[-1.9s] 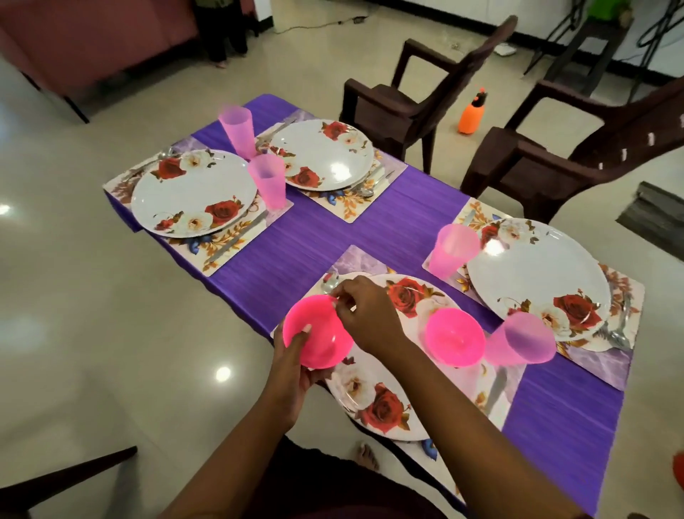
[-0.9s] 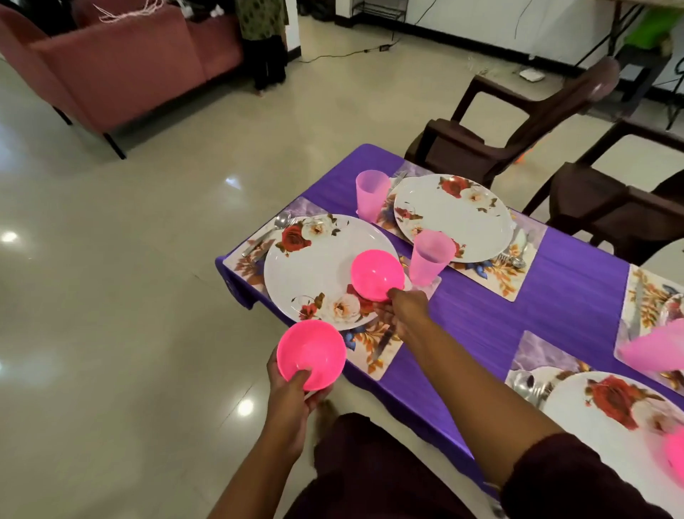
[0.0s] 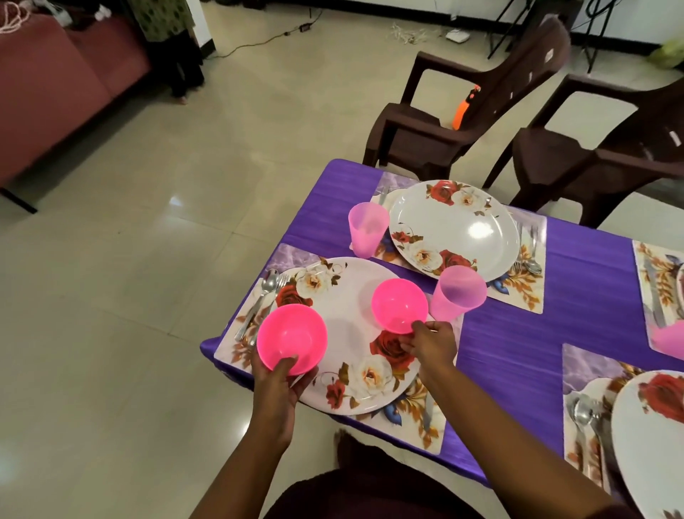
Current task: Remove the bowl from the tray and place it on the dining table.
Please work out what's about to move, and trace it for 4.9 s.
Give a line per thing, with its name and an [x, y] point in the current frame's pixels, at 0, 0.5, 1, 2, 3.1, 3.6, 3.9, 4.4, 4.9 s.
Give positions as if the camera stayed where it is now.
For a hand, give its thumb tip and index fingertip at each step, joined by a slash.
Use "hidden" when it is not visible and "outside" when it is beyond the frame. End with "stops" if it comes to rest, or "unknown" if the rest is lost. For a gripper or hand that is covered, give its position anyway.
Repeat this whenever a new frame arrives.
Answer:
pink plastic bowl: [292, 339] [295, 329] [250, 325] [245, 199] [391, 124] [418, 163] [458, 167] [455, 205] [404, 282]
left hand: [300, 358]/[269, 330] [296, 345]/[269, 315] [212, 342]/[207, 305] [186, 185]/[209, 155] [360, 77]/[386, 57] [408, 88]/[440, 81] [450, 85]/[483, 89] [467, 122]/[497, 126] [525, 159]/[545, 173]
right hand: [418, 326]/[425, 325] [364, 335]/[368, 337] [252, 312]/[254, 309] [229, 177]/[230, 185] [376, 80]/[376, 86] [417, 114]/[412, 111] [458, 118]/[455, 120] [458, 147]/[457, 147] [422, 198]/[418, 212]

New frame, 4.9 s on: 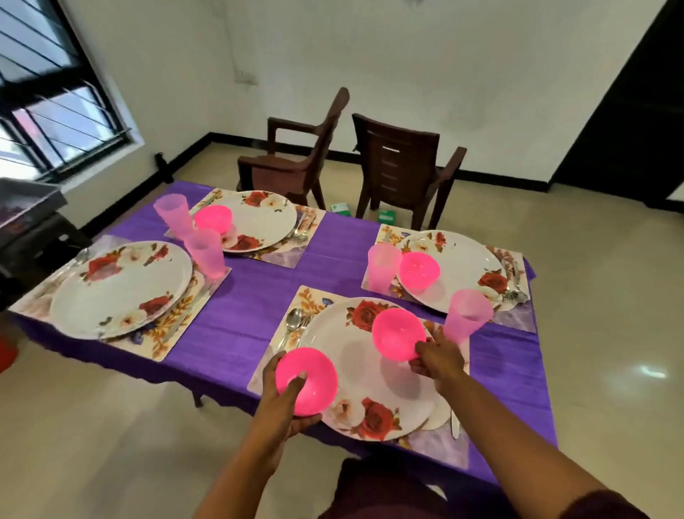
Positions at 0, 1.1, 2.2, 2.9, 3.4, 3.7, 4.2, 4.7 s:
pink plastic bowl: [399, 334] [407, 332] [424, 339] [424, 339] [424, 339] hidden hidden hidden
pink plastic bowl: [306, 381] [324, 393] [202, 349] [157, 268] [166, 263] stops
left hand: [306, 374]/[288, 350] [328, 397]/[306, 368] [210, 369]/[170, 334] [74, 306]/[78, 295] [61, 314]/[67, 306] [58, 316]/[65, 309] outside outside
right hand: [419, 352]/[422, 329] [424, 348]/[427, 344] [227, 344]/[226, 334] [168, 281]/[166, 279] [169, 279]/[172, 281] [156, 271]/[181, 278] [1, 282]/outside outside

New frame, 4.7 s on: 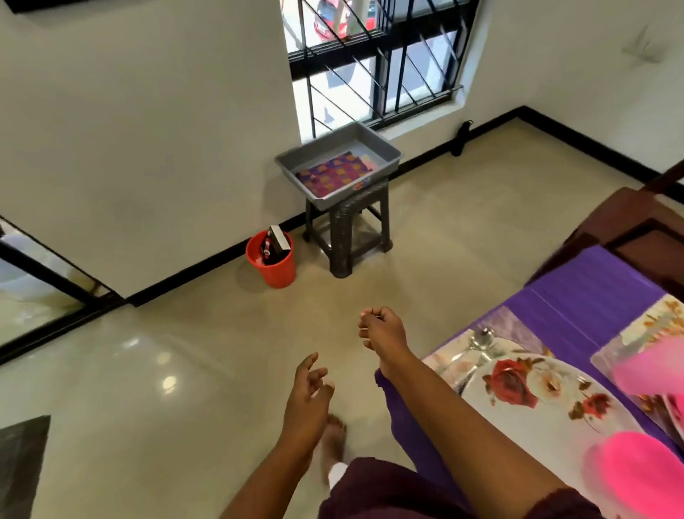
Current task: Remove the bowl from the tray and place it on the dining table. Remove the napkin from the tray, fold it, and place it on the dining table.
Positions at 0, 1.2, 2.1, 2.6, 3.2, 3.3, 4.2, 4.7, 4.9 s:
purple and orange checkered napkin: [332, 173] [332, 173] [332, 173] [325, 146] [322, 118] [316, 118] [305, 126] [311, 134] [320, 127]
left hand: [325, 371]/[316, 344] [304, 151]/[308, 147] [324, 144]/[326, 142] [321, 123]/[323, 117] [305, 62]/[306, 58] [300, 53]/[300, 49] [287, 89]/[271, 64] [296, 85]/[278, 80] [280, 85]/[274, 80]
right hand: [362, 312]/[360, 312] [343, 145]/[342, 146] [362, 170]/[362, 174] [335, 124]/[329, 125] [318, 66]/[316, 58] [326, 72]/[324, 66] [314, 89]/[304, 86] [309, 88]/[311, 86] [326, 73]/[327, 70]

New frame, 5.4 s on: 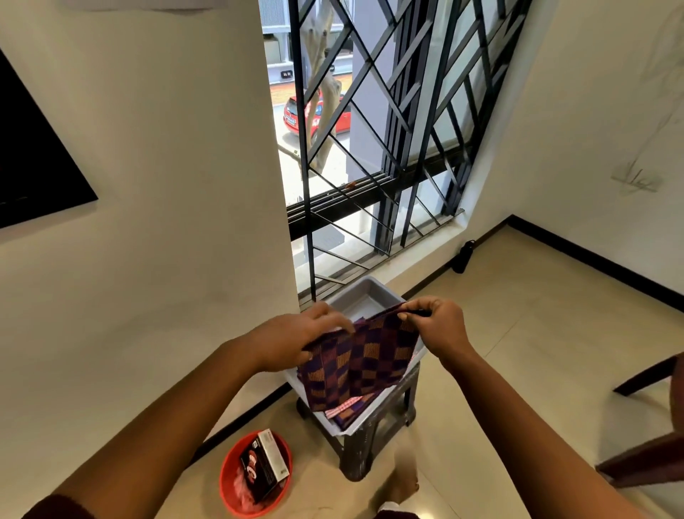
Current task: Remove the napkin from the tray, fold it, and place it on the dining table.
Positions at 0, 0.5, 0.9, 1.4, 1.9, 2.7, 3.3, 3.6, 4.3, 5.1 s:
purple and orange checkered napkin: [361, 360] [346, 359] [349, 330] [351, 335] [341, 352] [335, 346] [342, 362] [386, 379] outside outside
left hand: [317, 360]/[350, 337] [351, 306]/[351, 324] [341, 306]/[364, 291] [317, 277]/[300, 268] [328, 330]/[311, 306] [321, 347]/[319, 327] [320, 322]/[320, 325] [380, 344]/[353, 329] outside outside
right hand: [399, 314]/[397, 310] [356, 345]/[363, 330] [362, 338]/[371, 295] [351, 318]/[348, 311] [351, 330]/[347, 305] [353, 342]/[343, 320] [360, 363]/[358, 360] [410, 418]/[411, 393] outside outside

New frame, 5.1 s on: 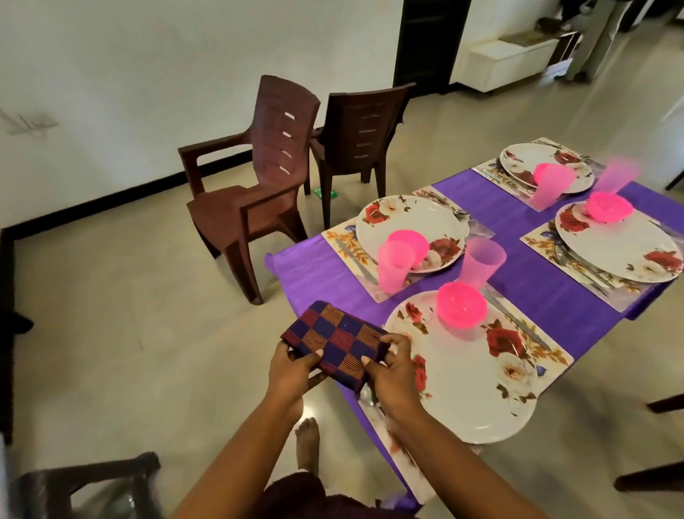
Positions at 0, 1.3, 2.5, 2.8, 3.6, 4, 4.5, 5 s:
purple and orange checkered napkin: [337, 342] [314, 280] stops
left hand: [320, 352]/[305, 336] [283, 321]/[278, 290] outside outside outside outside outside outside
right hand: [363, 361]/[377, 341] [331, 328]/[354, 292] [106, 483]/[82, 471] [5, 510]/outside outside/[5, 509] outside outside outside

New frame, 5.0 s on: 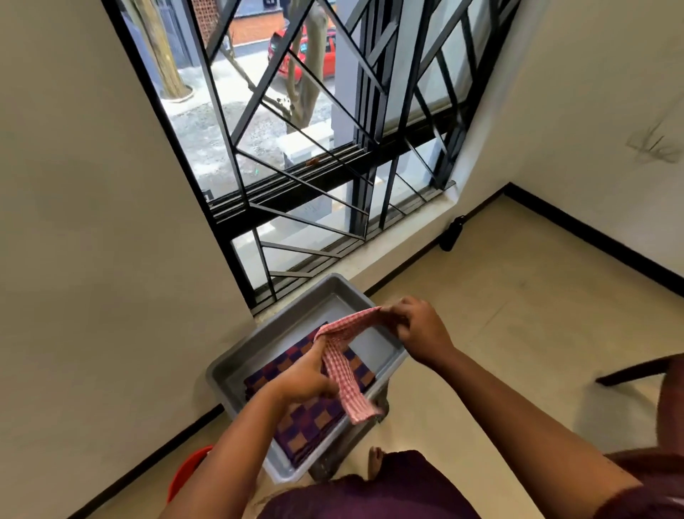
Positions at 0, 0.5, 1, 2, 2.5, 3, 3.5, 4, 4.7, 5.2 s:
red and white gingham napkin: [344, 353] [350, 352] [364, 347] [397, 344] [408, 376] [467, 395] [598, 419] outside outside hidden
left hand: [335, 394]/[335, 328] [351, 385]/[334, 319] [367, 373]/[362, 312] [366, 352]/[371, 311] [387, 359]/[394, 323] [436, 361]/[456, 366] [589, 380]/[595, 384] outside outside unknown
right hand: [393, 320]/[382, 310] [381, 380]/[375, 364] [380, 386]/[389, 373] [441, 361]/[436, 344] [463, 364]/[460, 359] [544, 403]/[515, 394] [662, 477]/[682, 449] outside outside unknown

